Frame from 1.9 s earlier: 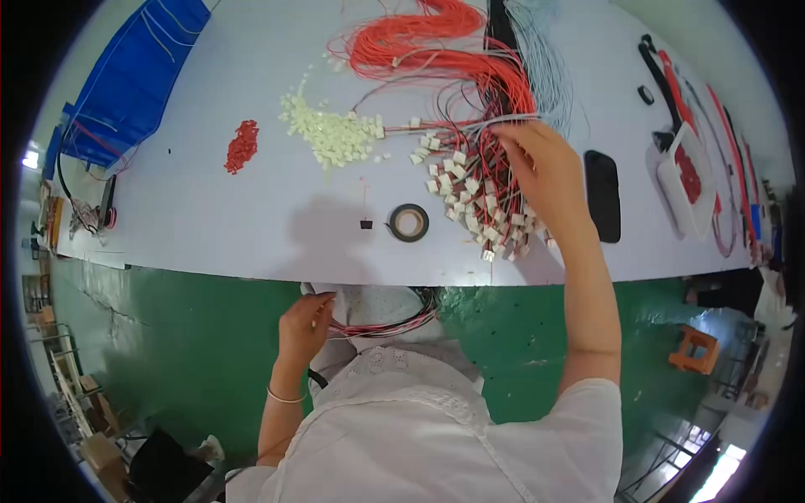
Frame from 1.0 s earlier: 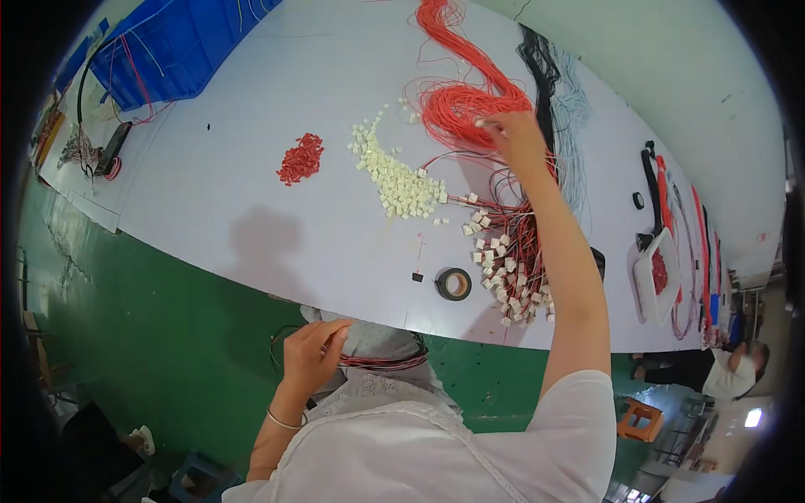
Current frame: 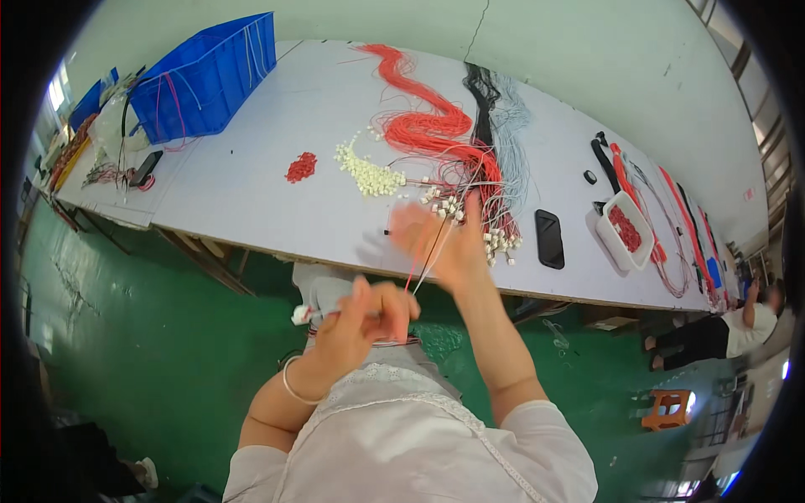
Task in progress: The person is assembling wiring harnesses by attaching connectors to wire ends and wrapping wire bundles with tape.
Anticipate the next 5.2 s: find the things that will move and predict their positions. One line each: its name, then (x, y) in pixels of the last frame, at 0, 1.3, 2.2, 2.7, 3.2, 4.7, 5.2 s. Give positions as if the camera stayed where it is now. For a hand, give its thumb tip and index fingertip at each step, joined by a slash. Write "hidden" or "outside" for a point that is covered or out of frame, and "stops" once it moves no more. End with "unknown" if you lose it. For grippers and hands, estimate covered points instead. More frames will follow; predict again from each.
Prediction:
red, black and grey wire harness: (416, 284) (562, 432) (326, 319) (307, 258) (362, 239) (372, 230) (370, 234)
left hand: (356, 277)/(394, 333) (539, 432)/(584, 367) (313, 314)/(314, 326) (300, 261)/(303, 246) (290, 205)/(292, 197) (334, 219)/(334, 205) (333, 230)/(334, 211)
right hand: (458, 197)/(418, 213) (608, 484)/(604, 470) (361, 313)/(347, 271) (314, 260)/(309, 274) (342, 232)/(336, 240) (349, 224)/(348, 222) (350, 232)/(351, 225)

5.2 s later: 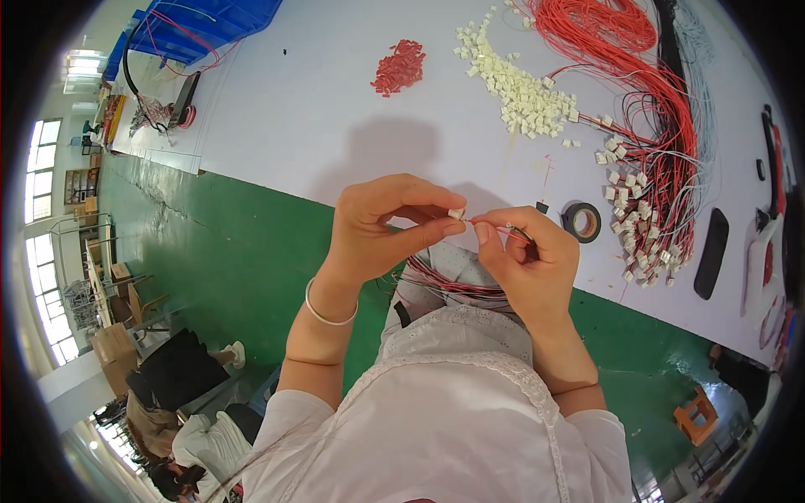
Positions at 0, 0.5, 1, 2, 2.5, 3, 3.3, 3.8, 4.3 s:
red, black and grey wire harness: (511, 230) (507, 244) (506, 247) (494, 259) (462, 243) (488, 258) (487, 257) (491, 255) (487, 268)
white connector housing: (457, 214) (454, 221) (455, 227) (455, 239) (433, 235) (423, 236) (426, 235) (430, 239) (434, 248)
left hand: (450, 228)/(453, 202) (450, 228)/(453, 206) (450, 231)/(457, 213) (442, 242)/(449, 232) (426, 236)/(430, 230) (417, 237)/(420, 233) (418, 238)/(423, 234) (422, 245)/(424, 235) (426, 254)/(429, 243)
right hand: (480, 233)/(482, 224) (484, 240)/(484, 227) (482, 245)/(481, 232) (474, 257)/(472, 243) (482, 239)/(478, 228) (481, 260)/(485, 255) (484, 260)/(487, 255) (487, 256)/(491, 251) (461, 264)/(457, 252)

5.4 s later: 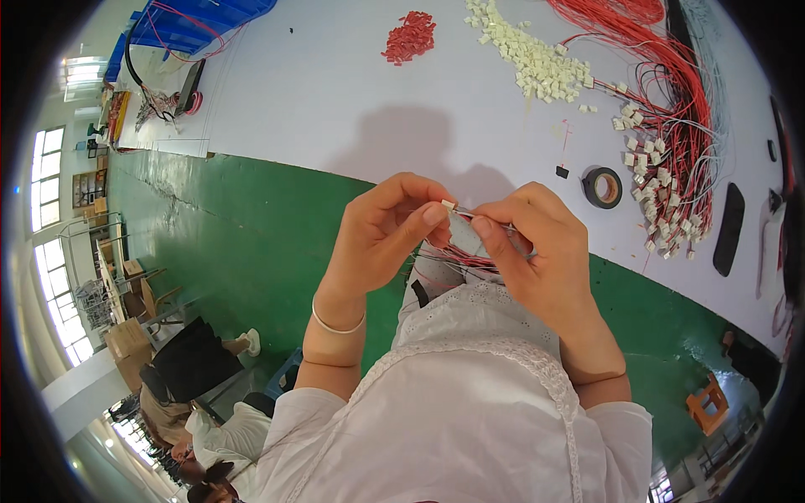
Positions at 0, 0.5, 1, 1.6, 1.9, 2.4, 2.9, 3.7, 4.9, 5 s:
red, black and grey wire harness: (501, 225) (479, 216) (492, 228) (497, 232) (498, 236) (450, 216) (399, 186) (371, 202) (392, 223) (390, 225)
white connector housing: (448, 205) (455, 208) (455, 215) (450, 215) (451, 217) (441, 187) (376, 144) (351, 145) (409, 140) (409, 142)
small red locking clip: hidden hidden hidden hidden hidden hidden (403, 62) (404, 142) (417, 154) (417, 156)
left hand: (438, 208)/(448, 200) (447, 213)/(452, 204) (450, 217)/(452, 206) (438, 214)/(446, 210) (440, 216)/(447, 214) (436, 199)/(447, 180) (378, 153)/(383, 143) (354, 167)/(357, 144) (399, 172)/(396, 145) (398, 173)/(394, 146)
right hand: (484, 226)/(484, 218) (486, 220)/(488, 215) (478, 219)/(478, 212) (475, 231)/(477, 226) (474, 232)/(477, 232) (455, 198)/(447, 209) (415, 65)/(413, 59) (402, 133)/(392, 126) (418, 158)/(419, 149) (419, 159)/(419, 151)

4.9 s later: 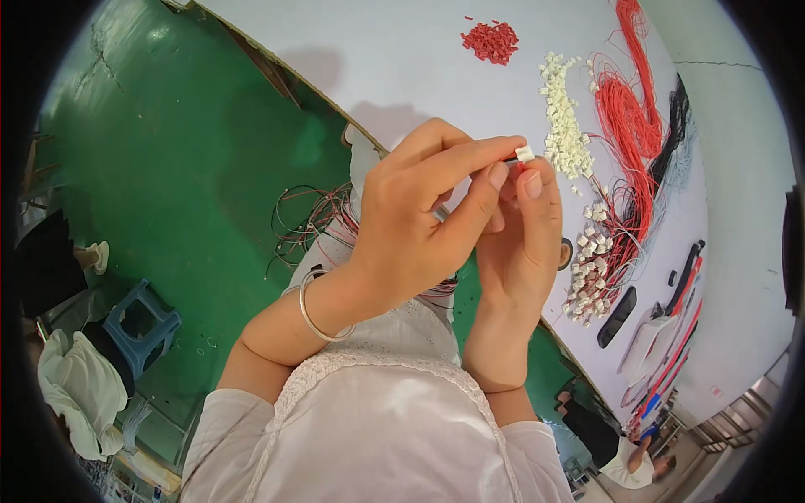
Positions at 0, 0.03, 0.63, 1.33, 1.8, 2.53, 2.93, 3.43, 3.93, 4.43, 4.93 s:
red, black and grey wire harness: (445, 213) (444, 213) (450, 222) (459, 203) (458, 205) (460, 200) (464, 213) (465, 219) (461, 209) (446, 216) (455, 235)
white connector housing: (525, 153) (526, 156) (532, 167) (528, 195) (528, 195) (520, 195) (526, 203) (528, 202) (516, 206) (524, 207) (526, 212)
small red locking clip: (519, 169) (520, 171) (519, 173) (519, 195) (518, 195) (511, 194) (516, 203) (517, 204) (517, 205) (517, 206) (517, 214)
left hand: (489, 170)/(509, 147) (491, 171)/(510, 148) (497, 176)/(518, 157) (495, 196)/(506, 191) (500, 199)/(512, 192) (488, 195)/(503, 185) (493, 207)/(507, 195) (498, 212)/(512, 197) (495, 205)/(500, 200) (504, 211)/(510, 207) (500, 225)/(511, 215)
right hand: (526, 175)/(519, 164) (528, 176)/(518, 165) (530, 179)/(507, 175) (531, 193)/(527, 174) (535, 201)/(534, 187) (524, 206)/(527, 190) (508, 210)/(531, 192) (518, 211)/(542, 190) (508, 214)/(526, 200) (513, 216)/(531, 199) (511, 222)/(531, 206)

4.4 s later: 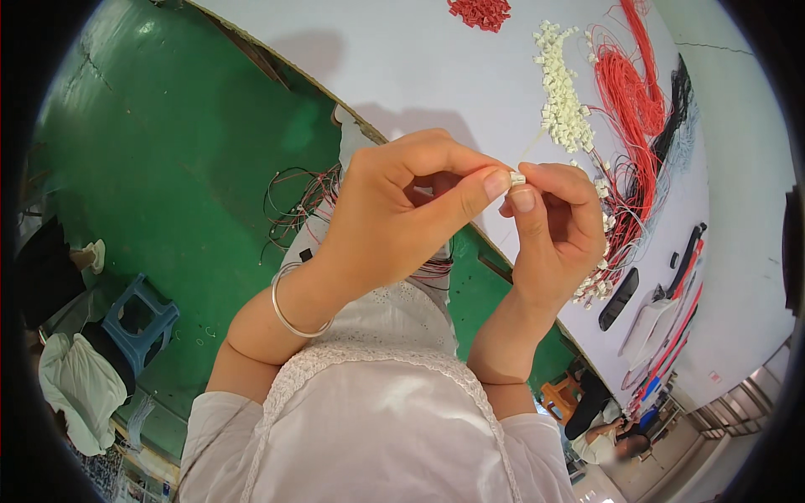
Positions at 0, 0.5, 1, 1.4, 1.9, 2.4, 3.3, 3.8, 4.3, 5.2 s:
red, black and grey wire harness: (428, 190) (439, 211) (437, 197) (448, 198) (443, 211) (446, 202) (444, 217) (439, 214) (444, 216) (432, 122)
white connector housing: (517, 179) (520, 184) (520, 188) (505, 201) (508, 205) (507, 207) (499, 219) (494, 216) (500, 214) (470, 115)
small red locking clip: (509, 177) (509, 186) (510, 188) (499, 197) (502, 203) (500, 205) (493, 215) (485, 212) (488, 212) hidden
left hand: (494, 182)/(501, 178) (490, 199)/(503, 187) (488, 199)/(505, 185) (472, 198)/(486, 196) (478, 206)/(489, 207) (488, 207)/(492, 212) (468, 218)/(474, 223) (465, 216)/(475, 218) (473, 214)/(484, 214) (458, 117)/(458, 124)
right hand: (505, 189)/(526, 169) (504, 196)/(525, 177) (505, 199)/(526, 177) (498, 208)/(519, 192) (494, 216)/(520, 194) (495, 218)/(515, 195) (484, 231)/(508, 208) (482, 229)/(505, 205) (482, 225)/(510, 206) (483, 110)/(483, 102)

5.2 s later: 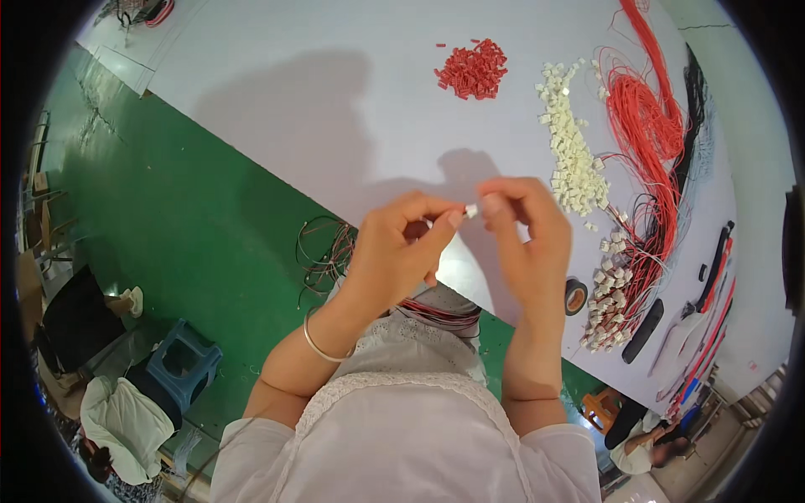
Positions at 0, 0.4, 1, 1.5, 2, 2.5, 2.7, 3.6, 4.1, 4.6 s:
red, black and grey wire harness: (434, 223) (416, 241) (338, 180) (358, 227) (390, 229) (408, 259) (430, 243) (448, 355) (481, 360) (483, 390)
white connector housing: (472, 210) (471, 147) (357, 121) (377, 166) (392, 159) (449, 136) (474, 171) (510, 292) (543, 329) (558, 353)
small red locking clip: hidden hidden hidden hidden (471, 96) (498, 140) (487, 177) (521, 295) (530, 339) (545, 357)
left hand: (459, 217)/(462, 218) (459, 159)/(462, 150) (346, 129)/(360, 127) (362, 173)/(380, 169) (384, 168)/(402, 165) (443, 154)/(452, 143) (472, 190)/(474, 169) (486, 308)/(508, 288) (510, 348)/(528, 321) (521, 376)/(548, 353)
right hand: (484, 204)/(484, 195) (500, 178)/(496, 152) (536, 190)/(539, 176) (515, 107)/(514, 94) (482, 96)/(484, 89) (505, 140)/(489, 137) (503, 185)/(493, 176) (522, 310)/(533, 301) (532, 339)/(550, 352) (547, 361)/(569, 362)

